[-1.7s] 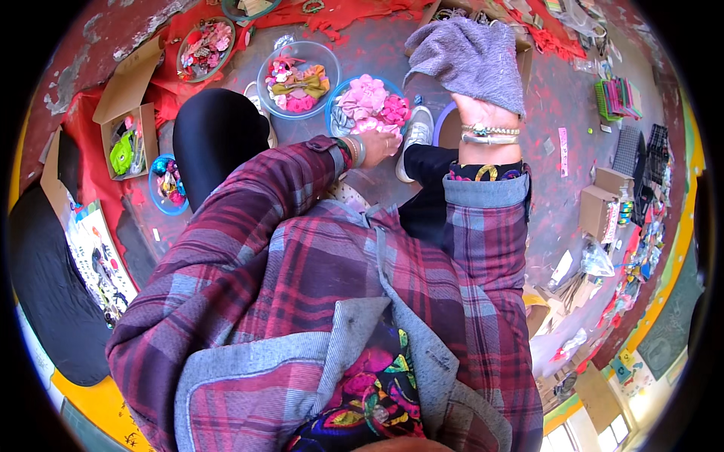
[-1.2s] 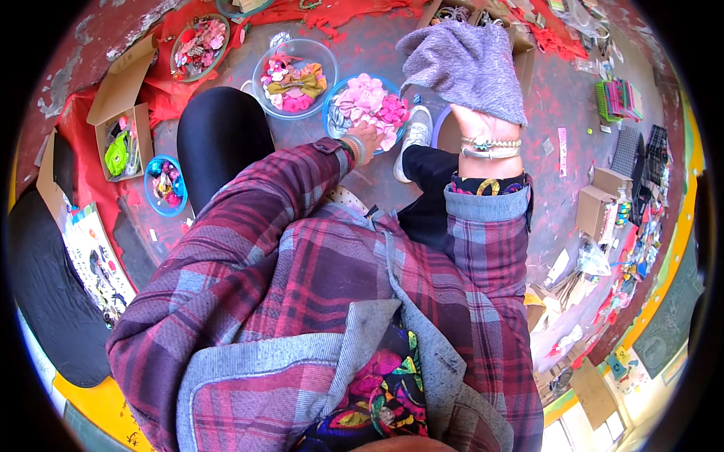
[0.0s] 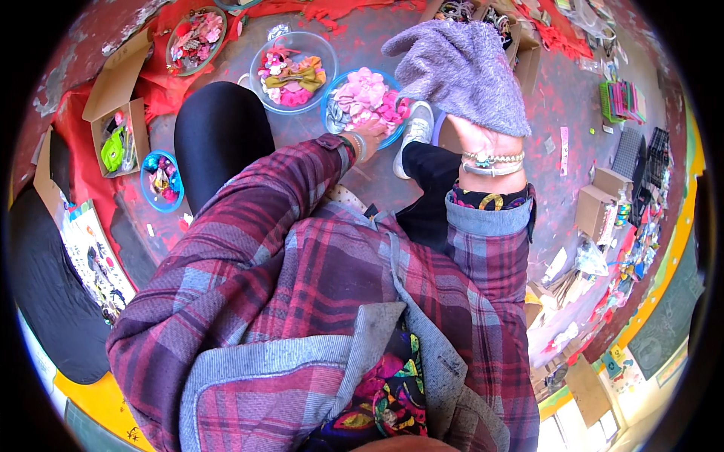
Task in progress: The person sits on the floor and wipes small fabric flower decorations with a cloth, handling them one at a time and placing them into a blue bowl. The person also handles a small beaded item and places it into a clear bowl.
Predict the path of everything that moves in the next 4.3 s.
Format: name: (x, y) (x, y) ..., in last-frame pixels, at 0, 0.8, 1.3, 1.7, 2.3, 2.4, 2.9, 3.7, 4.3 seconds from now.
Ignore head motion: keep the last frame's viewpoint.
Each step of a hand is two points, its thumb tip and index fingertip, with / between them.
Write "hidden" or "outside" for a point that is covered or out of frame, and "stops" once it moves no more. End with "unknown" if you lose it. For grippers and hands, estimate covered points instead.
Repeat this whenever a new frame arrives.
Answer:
purple fuzzy cloth: (465, 72) (434, 61) (422, 58) (428, 65) (455, 64) (457, 61) (470, 65) (441, 57) (441, 51)
mustard yellow fabric bow: (295, 76) (295, 76) (295, 76) (304, 67) (299, 25) (292, 22) (321, 115) (348, 169) (314, 24)
left hand: (370, 150)/(381, 138) (277, 75)/(274, 74) (298, 80)/(291, 73) (300, 75)/(299, 69) (306, 18)/(318, 16) (307, 9)/(324, 6) (341, 28)/(365, 44) (397, 77)/(413, 93) (337, 7)/outside
right hand: (490, 40)/(450, 23) (452, 25)/(417, 20) (437, 21)/(399, 20) (457, 27)/(410, 23) (469, 26)/(436, 29) (476, 24)/(443, 28) (490, 34)/(468, 20) (405, 39)/(402, 11) (399, 48)/(405, 1)

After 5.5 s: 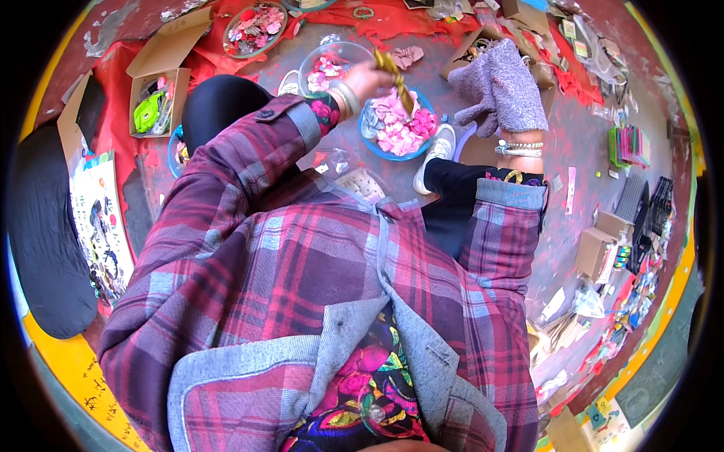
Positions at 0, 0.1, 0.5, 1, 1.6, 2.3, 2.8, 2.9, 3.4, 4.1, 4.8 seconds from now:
purple fuzzy cloth: (502, 88) (501, 91) (486, 87) (474, 82) (487, 88) (529, 106) (526, 127) (525, 124) (537, 86) (435, 78) (477, 46)
mustard yellow fabric bow: (395, 79) (384, 112) (378, 137) (373, 144) (373, 143) (372, 136) stops
pale pink fabric scrunchie: (407, 56) (407, 56) (407, 56) (407, 56) (407, 56) (407, 56) (411, 52) (414, 53) (462, 12) (386, 78) (398, 41)
left hand: (391, 78)/(393, 72) (381, 111)/(383, 104) (371, 135)/(368, 131) (366, 138)/(362, 136) (366, 155)/(372, 149) (392, 103)/(393, 101) (405, 64)/(399, 56) (405, 61)/(401, 57) outside/(450, 1) (402, 59)/(405, 64) (376, 12)/(384, 21)
right hand: (481, 67)/(484, 48) (483, 71)/(488, 49) (469, 73)/(465, 55) (452, 78)/(448, 62) (475, 73)/(475, 49) (571, 117)/(559, 93) (571, 132)/(562, 108) (571, 129)/(560, 104) (556, 62)/(521, 50) (390, 59)/(387, 34) (447, 39)/(443, 4)

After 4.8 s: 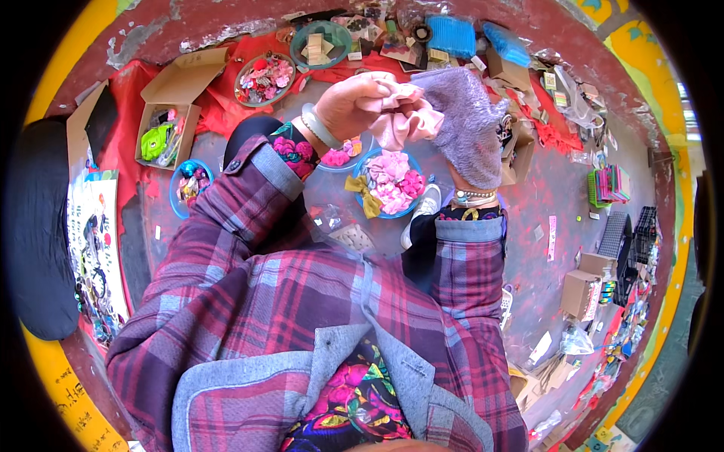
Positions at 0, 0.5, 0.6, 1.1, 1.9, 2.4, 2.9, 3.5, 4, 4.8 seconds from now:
purple fuzzy cloth: (466, 119) (473, 128) (490, 127) (479, 125) (461, 135) (476, 134) (498, 138) (466, 130) (486, 141) (507, 165)
pale pink fabric scrunchie: (405, 118) (421, 142) (416, 133) (409, 119) (417, 137) (410, 137) (403, 137) (410, 104) (417, 124) (401, 190)
left hand: (388, 88)/(393, 96) (401, 116)/(412, 118) (396, 110)/(406, 113) (395, 86)/(424, 98) (424, 124)/(427, 119) (418, 118)/(417, 119) (408, 114)/(408, 114) (402, 86)/(413, 84) (407, 106)/(412, 102) (393, 185)/(395, 180)
right hand: (442, 113)/(441, 81) (463, 106)/(455, 105) (490, 100)/(477, 101) (463, 139)/(470, 120) (427, 127)/(428, 109) (449, 121)/(445, 107) (493, 116)/(493, 105) (443, 105)/(449, 98) (504, 107)/(492, 113) (532, 132)/(522, 137)

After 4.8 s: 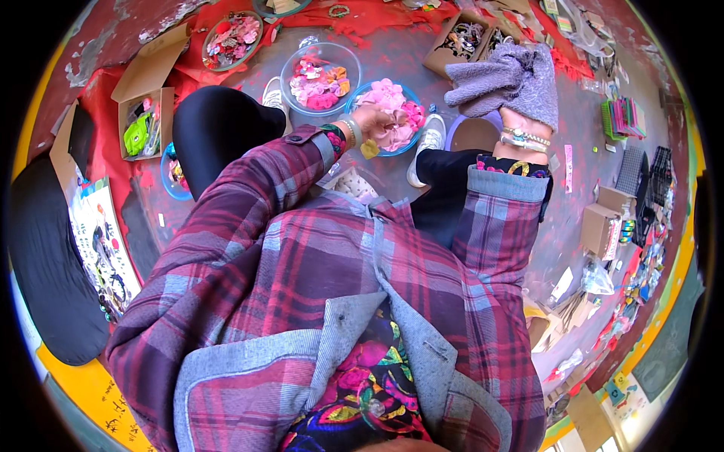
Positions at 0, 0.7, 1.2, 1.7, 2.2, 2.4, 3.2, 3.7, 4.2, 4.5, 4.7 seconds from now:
purple fuzzy cloth: (509, 84) (496, 78) (487, 56) (480, 58) (467, 60) (452, 40) (469, 59) (430, 52) (441, 50) (445, 54) (444, 56)
pink and white flower hair tie: hidden hidden hidden hidden (309, 64) (308, 62) (370, 22) (339, 17) (370, 39) (375, 20) (379, 12)
left hand: (384, 118)/(385, 113) (381, 145)/(384, 139) (341, 90)/(342, 90) (308, 72)/(300, 70) (315, 75)/(306, 66) (318, 69)/(312, 62) (339, 14)/(341, 13) (325, 20)/(343, 5) (351, 37)/(376, 21) (343, 17)/(367, 11) (360, 21)/(375, 7)
right hand: (534, 44)/(523, 50) (527, 44)/(513, 48) (555, 52)/(532, 26) (511, 30)/(496, 18) (523, 38)/(491, 20) (508, 11)/outside (514, 16)/(465, 15) (452, 14)/(412, 13) (446, 9)/(408, 14) (455, 11)/(421, 17) (448, 11)/(415, 15)

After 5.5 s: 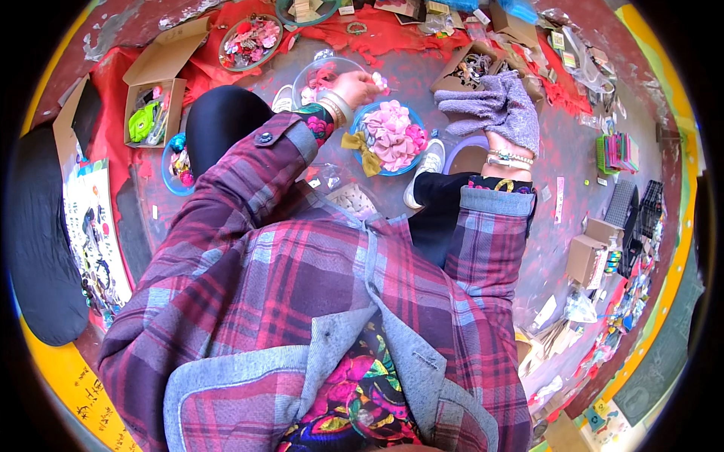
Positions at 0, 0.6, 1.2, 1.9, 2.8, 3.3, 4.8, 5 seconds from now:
purple fuzzy cloth: (498, 108) (493, 112) (479, 110) (473, 109) (450, 97) (456, 100) (452, 82) (450, 82)
pink and white flower hair tie: (378, 82) (382, 119) (385, 131) (380, 139) stops
purple hair tie with beaded star: hidden hidden hidden hidden (322, 81) (325, 79) (429, 63) (424, 60)
left hand: (381, 87)/(378, 86) (378, 125)/(377, 115) (372, 154)/(381, 145) (349, 102)/(348, 101) (318, 87)/(317, 85) (321, 81)/(322, 76) (389, 50)/(413, 52) (388, 44)/(407, 44)
right hand: (512, 80)/(504, 75) (502, 82)/(493, 74) (495, 83)/(485, 73) (490, 84)/(474, 72) (474, 82)/(463, 72) (481, 83)/(454, 63) (439, 57)/(429, 42) (430, 61)/(421, 46)

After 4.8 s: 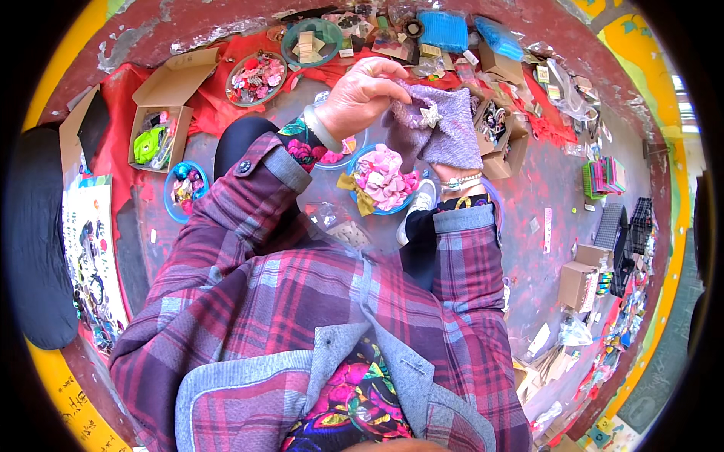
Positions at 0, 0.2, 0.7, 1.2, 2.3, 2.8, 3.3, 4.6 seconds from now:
purple fuzzy cloth: (441, 127) (439, 126) (442, 128) (441, 128) (418, 183) (443, 196) (456, 181) (475, 132)
purple hair tie with beaded star: (421, 111) (417, 107) (415, 106) (400, 96) (392, 102) (466, 111) stops
left hand: (387, 98)/(408, 101) (386, 92)/(402, 93) (396, 94)/(398, 72) (382, 81)/(385, 74) (392, 100)/(395, 96) (450, 116)/(449, 116) (320, 123)/(317, 125) (329, 121)/(334, 120)
right hand: (430, 104)/(421, 91) (422, 108)/(414, 94) (429, 105)/(416, 97) (440, 102)/(421, 99) (399, 184)/(398, 178) (420, 196)/(412, 183) (432, 185)/(422, 173) (526, 119)/(485, 97)

